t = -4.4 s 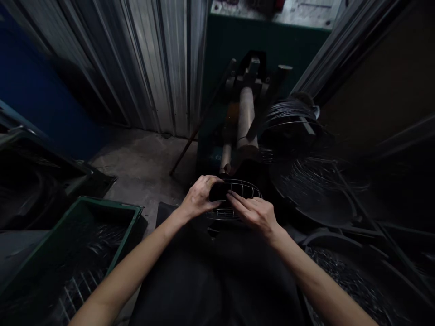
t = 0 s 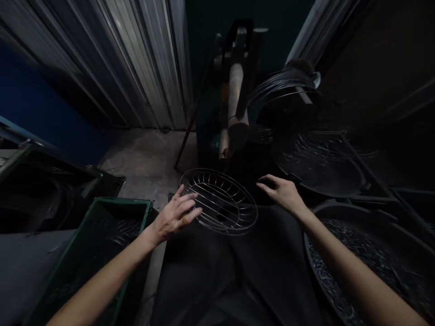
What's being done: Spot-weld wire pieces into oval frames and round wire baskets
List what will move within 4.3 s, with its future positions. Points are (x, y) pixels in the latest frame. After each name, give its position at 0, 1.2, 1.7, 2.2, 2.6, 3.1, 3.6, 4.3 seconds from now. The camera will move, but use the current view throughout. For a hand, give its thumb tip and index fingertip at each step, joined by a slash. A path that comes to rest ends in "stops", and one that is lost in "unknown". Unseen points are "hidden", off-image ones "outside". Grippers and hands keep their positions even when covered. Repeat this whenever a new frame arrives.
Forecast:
round wire basket: (219, 201) (216, 197) (250, 155) (244, 155) (222, 189) (219, 187) (213, 181) (209, 178)
left hand: (192, 214)/(204, 212) (173, 186)/(189, 181) (188, 144)/(207, 147) (196, 141)/(216, 143) (190, 165)/(207, 164) (187, 166)/(204, 168) (181, 166)/(197, 164) (177, 165)/(192, 166)
right hand: (258, 183)/(258, 181) (244, 175)/(246, 171) (260, 167)/(260, 162) unknown

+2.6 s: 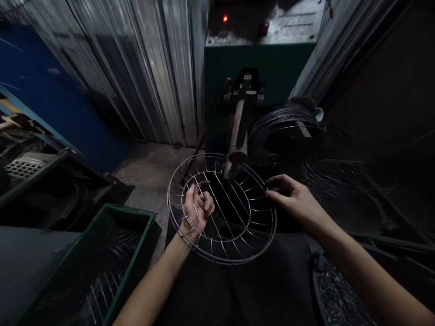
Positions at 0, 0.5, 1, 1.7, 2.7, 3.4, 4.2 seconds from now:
round wire basket: (222, 208) (219, 206) (214, 200) (211, 196) (206, 191) (202, 191) (205, 186)
left hand: (195, 182)/(210, 183) (192, 183)/(207, 186) (186, 183)/(201, 182) (183, 181)/(196, 183) (187, 184)/(192, 189) (191, 191)/(194, 196) (200, 201)/(201, 195)
right hand: (264, 191)/(265, 185) (260, 188)/(260, 183) (252, 179)/(252, 174) (246, 172)/(246, 166) (235, 160)/(235, 152) (255, 182)/(255, 181) (245, 174)/(245, 172)

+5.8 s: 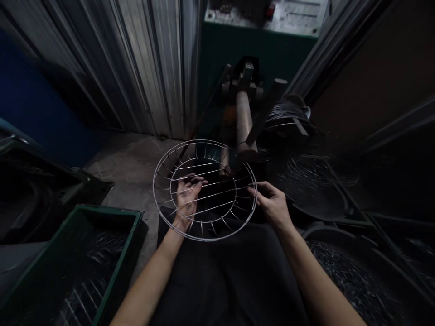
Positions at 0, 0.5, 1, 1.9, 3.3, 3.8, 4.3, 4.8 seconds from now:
left hand: (202, 184)/(193, 176) (199, 181)/(191, 178) (199, 180)/(191, 178) (198, 185)/(192, 186) (194, 173)/(210, 170) (198, 178)/(207, 170) (202, 181)/(206, 167) (203, 182)/(202, 167)
right hand: (248, 189)/(249, 187) (241, 174)/(241, 173) (239, 171)/(243, 168) (247, 177)/(253, 171) (243, 182)/(250, 180) (240, 174)/(248, 169) (243, 180)/(250, 172) (247, 183)/(252, 176)

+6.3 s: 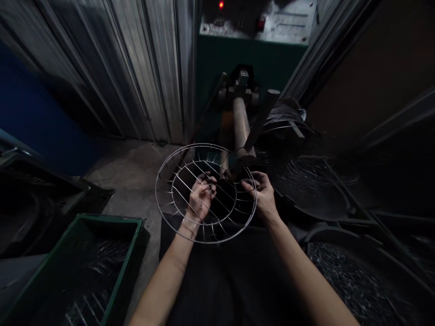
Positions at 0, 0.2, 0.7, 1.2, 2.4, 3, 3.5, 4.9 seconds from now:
round wire basket: (206, 193) (206, 191) (208, 195) (205, 189) (205, 190) (204, 178) stops
left hand: (208, 185)/(208, 173) (209, 184)/(206, 173) (206, 185)/(206, 175) (202, 179)/(200, 171) (211, 182)/(197, 174) (209, 171)/(195, 167) (209, 173)/(195, 169) (215, 178)/(191, 173)

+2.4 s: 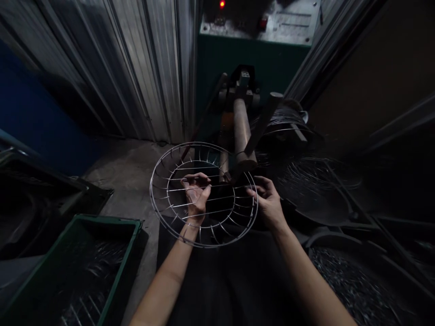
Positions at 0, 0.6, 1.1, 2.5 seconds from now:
round wire basket: (204, 194) (203, 182) stops
left hand: (210, 186)/(196, 178) (209, 175)/(193, 170) (208, 177)/(193, 172) (214, 182)/(190, 176)

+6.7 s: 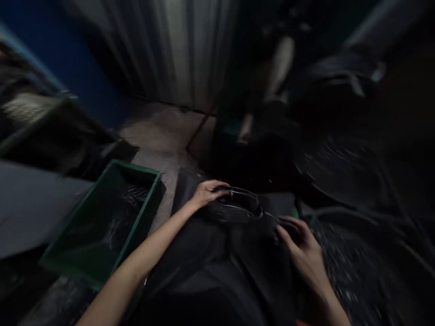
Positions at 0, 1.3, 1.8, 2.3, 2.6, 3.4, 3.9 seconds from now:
round wire basket: (235, 206) (245, 178) (247, 166) (248, 157) (247, 157) (247, 152) (242, 152)
short wire piece: (271, 216) (249, 171) (252, 159) (253, 150) (251, 149) (251, 144) hidden
left hand: (231, 196)/(232, 187) (226, 179)/(233, 159) (223, 170)/(232, 149) (227, 160)/(235, 140) (228, 160)/(234, 141) (228, 157)/(232, 137) (226, 157)/(226, 139)
right hand: (281, 226)/(279, 219) (250, 181)/(245, 174) (254, 172)/(245, 169) (253, 163)/(245, 158) (252, 162)/(244, 158) (254, 157)/(246, 154) (303, 203)/(302, 193)

